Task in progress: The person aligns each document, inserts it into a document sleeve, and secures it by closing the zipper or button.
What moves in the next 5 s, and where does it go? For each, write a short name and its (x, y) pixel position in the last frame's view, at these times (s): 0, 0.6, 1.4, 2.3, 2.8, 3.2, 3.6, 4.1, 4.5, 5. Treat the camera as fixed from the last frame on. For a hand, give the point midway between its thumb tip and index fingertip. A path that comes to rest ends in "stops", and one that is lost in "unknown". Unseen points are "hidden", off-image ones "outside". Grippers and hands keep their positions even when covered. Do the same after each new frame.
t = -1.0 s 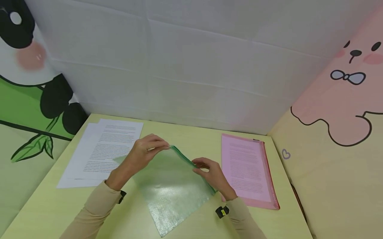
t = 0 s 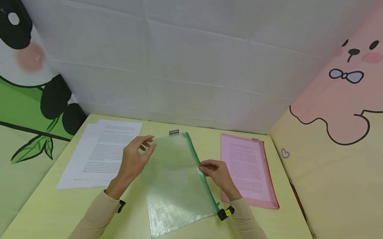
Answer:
green translucent zipper sleeve: (175, 181) (178, 178) (176, 172) (170, 177) stops
left hand: (150, 142) (139, 163) (142, 159) (142, 158) (143, 162) (141, 162) (140, 162) (136, 157) (127, 154) (114, 153)
right hand: (195, 166) (199, 166) (199, 163) (193, 171) (193, 174) (192, 173) (193, 171) (186, 165) (178, 161) (166, 158)

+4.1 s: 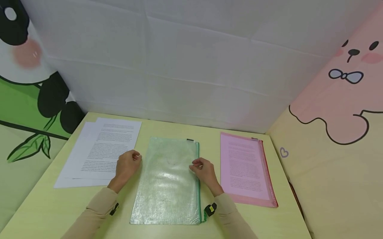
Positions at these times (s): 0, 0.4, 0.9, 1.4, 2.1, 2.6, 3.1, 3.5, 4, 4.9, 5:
left hand: (135, 156) (126, 153) (113, 152) (102, 154) (85, 154) (74, 157) (70, 159) (69, 160) (70, 161) stops
right hand: (186, 165) (178, 160) (166, 157) (156, 156) (138, 157) (130, 160) (126, 160) (124, 162) (127, 161) (131, 159) (132, 159)

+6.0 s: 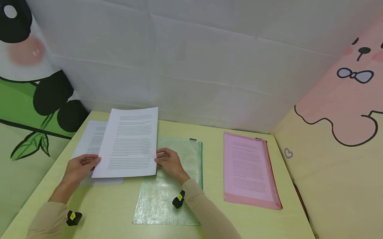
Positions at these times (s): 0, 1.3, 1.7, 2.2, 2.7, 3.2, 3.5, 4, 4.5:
white printed document: (130, 142) (152, 141) (162, 145) (174, 149) (183, 149) (187, 155) (187, 155) (188, 156) (194, 160)
left hand: (95, 158) (122, 150) (131, 148) (142, 156) (149, 159) (152, 166) (153, 167) (153, 167) (159, 164)
right hand: (150, 156) (175, 157) (184, 161) (196, 167) (203, 169) (206, 171) (207, 165) (210, 158) (216, 158)

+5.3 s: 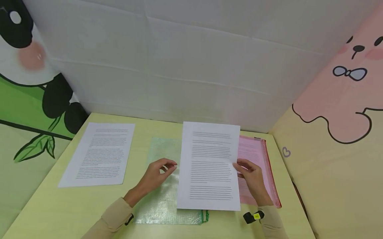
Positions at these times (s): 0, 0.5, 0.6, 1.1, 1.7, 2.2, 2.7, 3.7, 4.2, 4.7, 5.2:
white printed document: (210, 165) (223, 168) (225, 168) (235, 172) (240, 177) (239, 179) (238, 176) (224, 171) (221, 174) (221, 178) (213, 176)
left hand: (171, 167) (175, 167) (176, 167) (181, 169) (191, 176) (194, 178) (193, 177) (189, 170) (189, 169) (192, 173) (195, 172)
right hand: (229, 162) (241, 166) (243, 167) (252, 172) (256, 175) (256, 177) (255, 174) (243, 169) (240, 171) (240, 174) (232, 172)

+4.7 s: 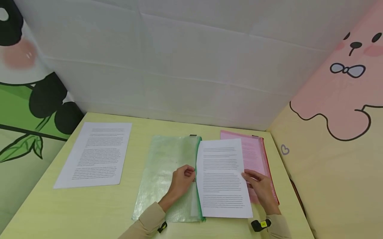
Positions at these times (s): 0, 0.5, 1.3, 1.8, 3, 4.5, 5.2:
green translucent zipper sleeve: (171, 177) (174, 176) (175, 176) (176, 176) stops
white printed document: (219, 177) (211, 175) (197, 174) (189, 173) (179, 173) stops
left hand: (190, 172) (192, 172) (193, 170) (194, 169) (195, 167) (196, 168) (199, 173)
right hand: (237, 172) (230, 171) (216, 169) (208, 167) (196, 167) (199, 167) (209, 162)

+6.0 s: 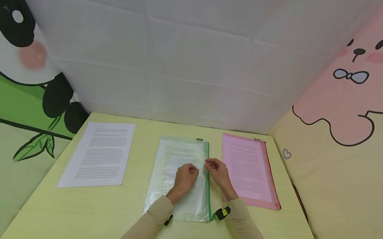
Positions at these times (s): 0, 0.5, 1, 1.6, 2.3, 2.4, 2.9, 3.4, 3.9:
left hand: (192, 170) (174, 163) (154, 158) (130, 156) (102, 158) (97, 158) (76, 160) (65, 163) (62, 165)
right hand: (200, 162) (187, 159) (174, 158) (157, 158) (138, 160) (136, 160) (125, 163) (119, 163) (118, 163)

